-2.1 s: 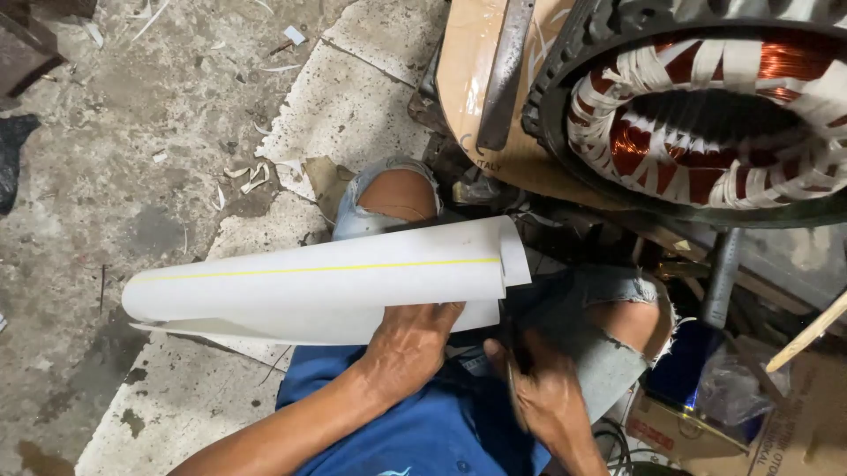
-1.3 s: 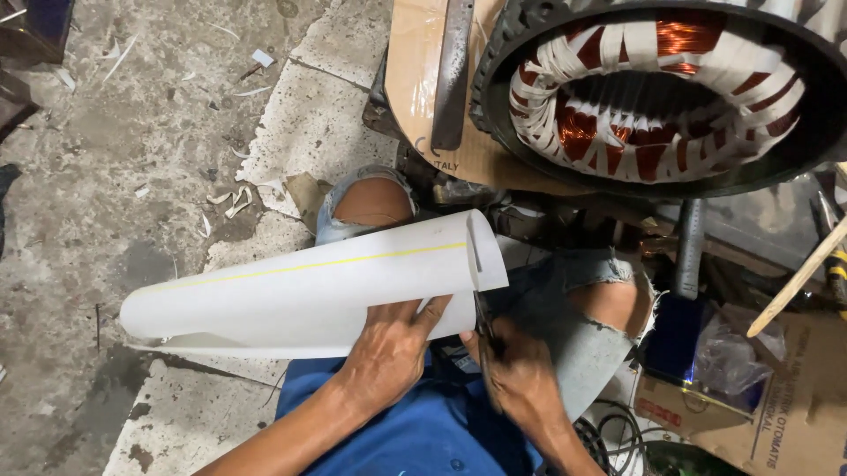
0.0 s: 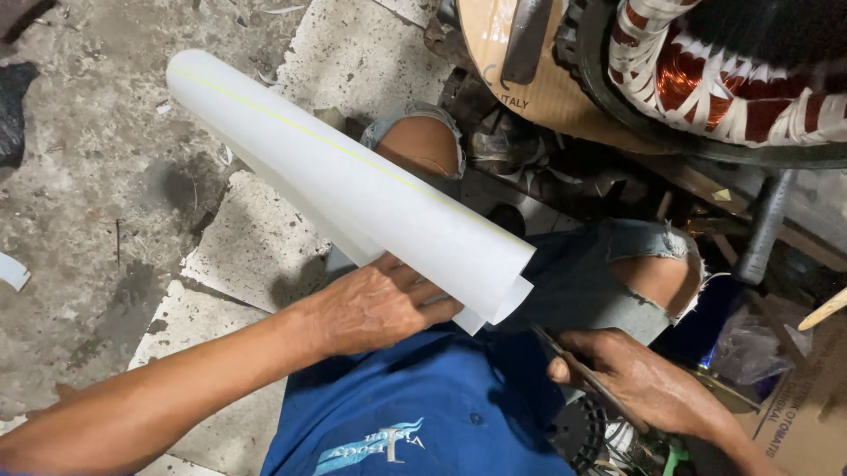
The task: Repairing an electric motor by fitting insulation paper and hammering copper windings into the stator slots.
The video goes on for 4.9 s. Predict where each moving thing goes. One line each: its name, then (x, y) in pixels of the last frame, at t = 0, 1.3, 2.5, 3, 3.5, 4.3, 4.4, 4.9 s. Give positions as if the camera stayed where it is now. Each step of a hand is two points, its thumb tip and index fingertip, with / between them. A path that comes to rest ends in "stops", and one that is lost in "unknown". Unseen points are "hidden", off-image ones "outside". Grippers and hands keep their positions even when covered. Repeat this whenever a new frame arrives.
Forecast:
roll of white insulation paper: (355, 192) (383, 208) (422, 187) (451, 278) stops
large metal scissors: (589, 377) (587, 369) hidden (673, 389) (747, 305) (625, 315) stops
small piece of white insulation paper: hidden hidden hidden (662, 288) (643, 274) (666, 212) stops
left hand: (420, 311)/(451, 297) (463, 323)/(455, 325) (615, 267)/(601, 275) (625, 302)/(646, 295) (639, 279)/(654, 203) (667, 208)/(660, 207) (662, 207)/(658, 203) (661, 212)/(660, 215)

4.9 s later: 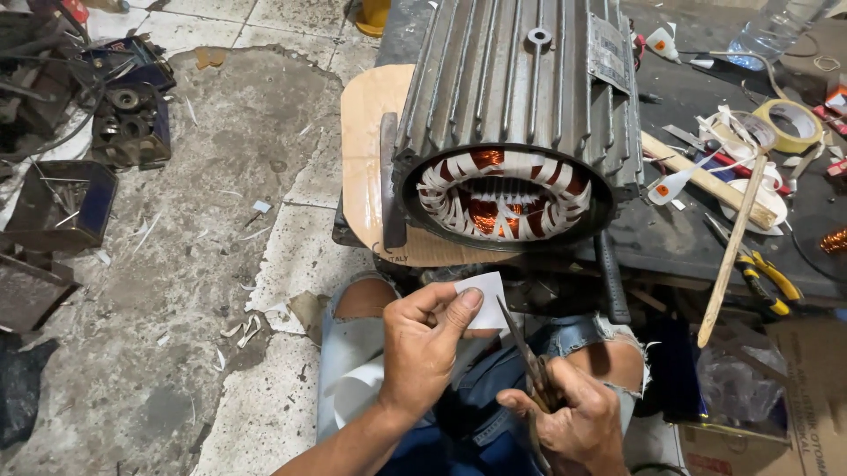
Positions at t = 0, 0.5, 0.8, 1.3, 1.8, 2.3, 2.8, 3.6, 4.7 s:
large metal scissors: (535, 370) (547, 375) (553, 378) (569, 378) (540, 375) (542, 373) (552, 379) (572, 384) (605, 396)
small piece of white insulation paper: (483, 300) (500, 326) (502, 342) (497, 334) (497, 299) (498, 302) (506, 315) (512, 359) (540, 355)
left hand: (476, 300)/(484, 300) (495, 319)/(503, 316) (503, 328)/(508, 333) (496, 321)/(502, 320) (493, 295)/(498, 288) (493, 299)/(499, 290) (504, 306)/(511, 301) (519, 344)/(518, 352) (543, 341)/(546, 352)
right hand: (498, 397)/(549, 408) (509, 404)/(555, 406) (515, 411)/(562, 401) (532, 405)/(574, 406) (505, 402)/(549, 418) (502, 400)/(550, 416) (511, 404)/(567, 415) (533, 418)/(584, 410) (588, 432)/(601, 438)

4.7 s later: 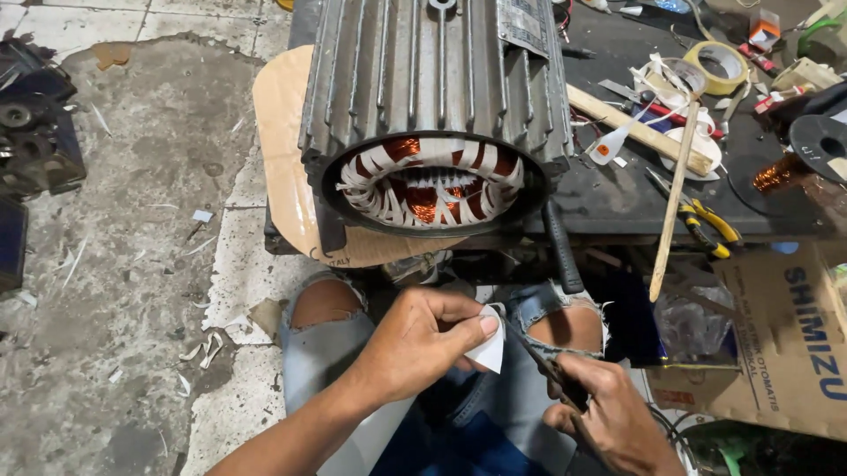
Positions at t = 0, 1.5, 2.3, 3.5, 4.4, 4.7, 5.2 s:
large metal scissors: (556, 374) (715, 189) (656, 140) stops
small piece of white insulation paper: (488, 341) (436, 286) (415, 248) (405, 227) (402, 207) hidden hidden
left hand: (490, 327)/(496, 336) (421, 282)/(421, 280) (404, 262)/(394, 238) (393, 236)/(392, 227) (393, 220)/(392, 204) (391, 219)/(396, 204) (392, 235)/(397, 210)
right hand: (545, 410)/(563, 407) (699, 218)/(717, 209) (435, 263)/(433, 250) (422, 244)/(417, 226) (413, 228)/(408, 209) (415, 233)/(408, 203) (424, 236)/(415, 212)

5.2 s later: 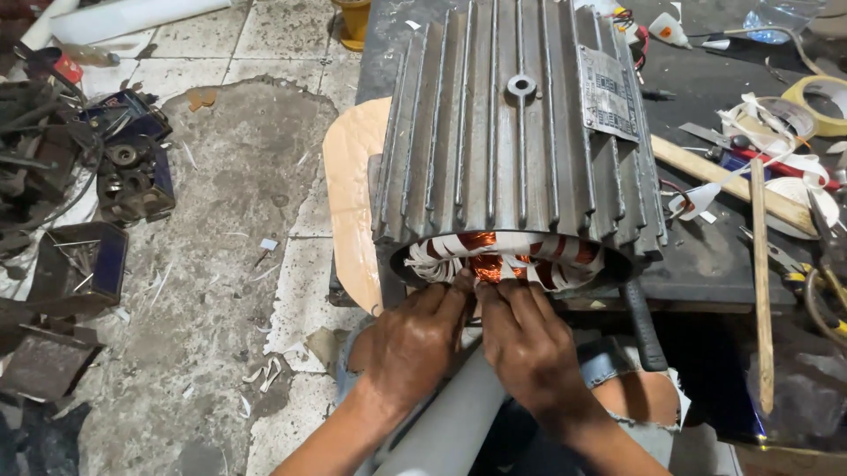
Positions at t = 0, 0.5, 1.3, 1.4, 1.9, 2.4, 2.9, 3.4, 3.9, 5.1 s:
left hand: (456, 302)/(462, 276) (447, 320)/(451, 306) (459, 312)/(467, 285) (461, 313)/(468, 290) (459, 307)/(469, 282) (457, 312)/(465, 290) (458, 309)/(467, 300) (463, 309)/(476, 287) (464, 314)/(467, 304) (467, 310)/(479, 291)
right hand: (491, 308)/(482, 285) (499, 297)/(489, 285) (503, 310)/(498, 303) (502, 312)/(496, 304) (487, 298)/(484, 283) (488, 313)/(478, 282) (498, 310)/(487, 281) (508, 309)/(500, 295) (501, 317)/(497, 312) (521, 322)/(512, 310)

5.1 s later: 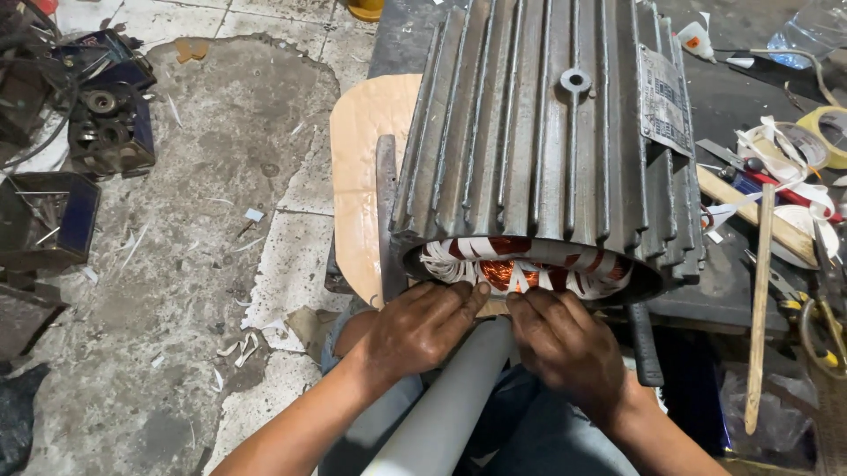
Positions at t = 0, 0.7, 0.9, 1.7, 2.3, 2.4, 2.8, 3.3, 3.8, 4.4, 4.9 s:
right hand: (521, 319)/(514, 305) (518, 326)/(499, 294) (519, 319)/(496, 290) (510, 314)/(496, 289) (506, 315)/(495, 282) (511, 318)/(498, 285) (506, 328)/(497, 286) (509, 337)/(503, 290) (499, 327)/(500, 285) (583, 348)/(588, 340) (697, 217)/(764, 203)

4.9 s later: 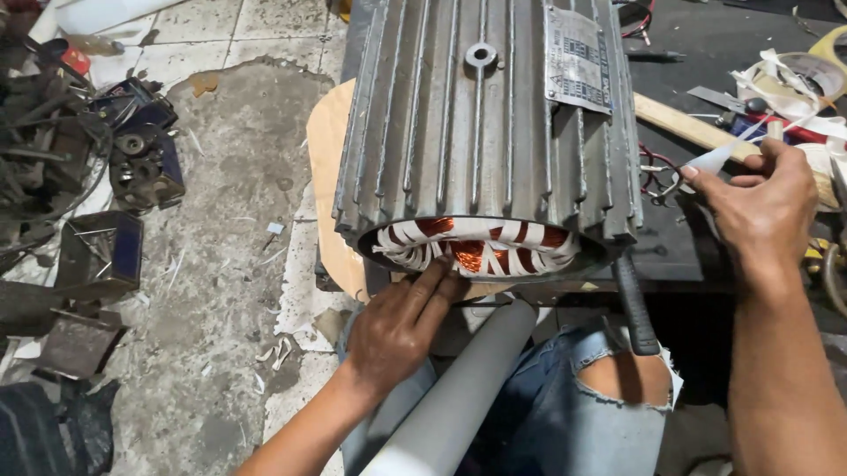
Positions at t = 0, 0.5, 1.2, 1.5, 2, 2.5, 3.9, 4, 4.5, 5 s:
small white glue bottle with long nozzle: (709, 163) (705, 170) (648, 395) (605, 379) (596, 369) (593, 365) (592, 362) (592, 362) (599, 365) (576, 349)
right hand: (693, 175)/(769, 149) (712, 159)/(728, 167) (643, 428)/(653, 387) (607, 401)/(606, 366) (596, 386)/(608, 353) (595, 374)/(605, 349) (604, 384)/(609, 350) (605, 387)/(609, 351) (611, 394)/(616, 355) (584, 367)/(583, 330)

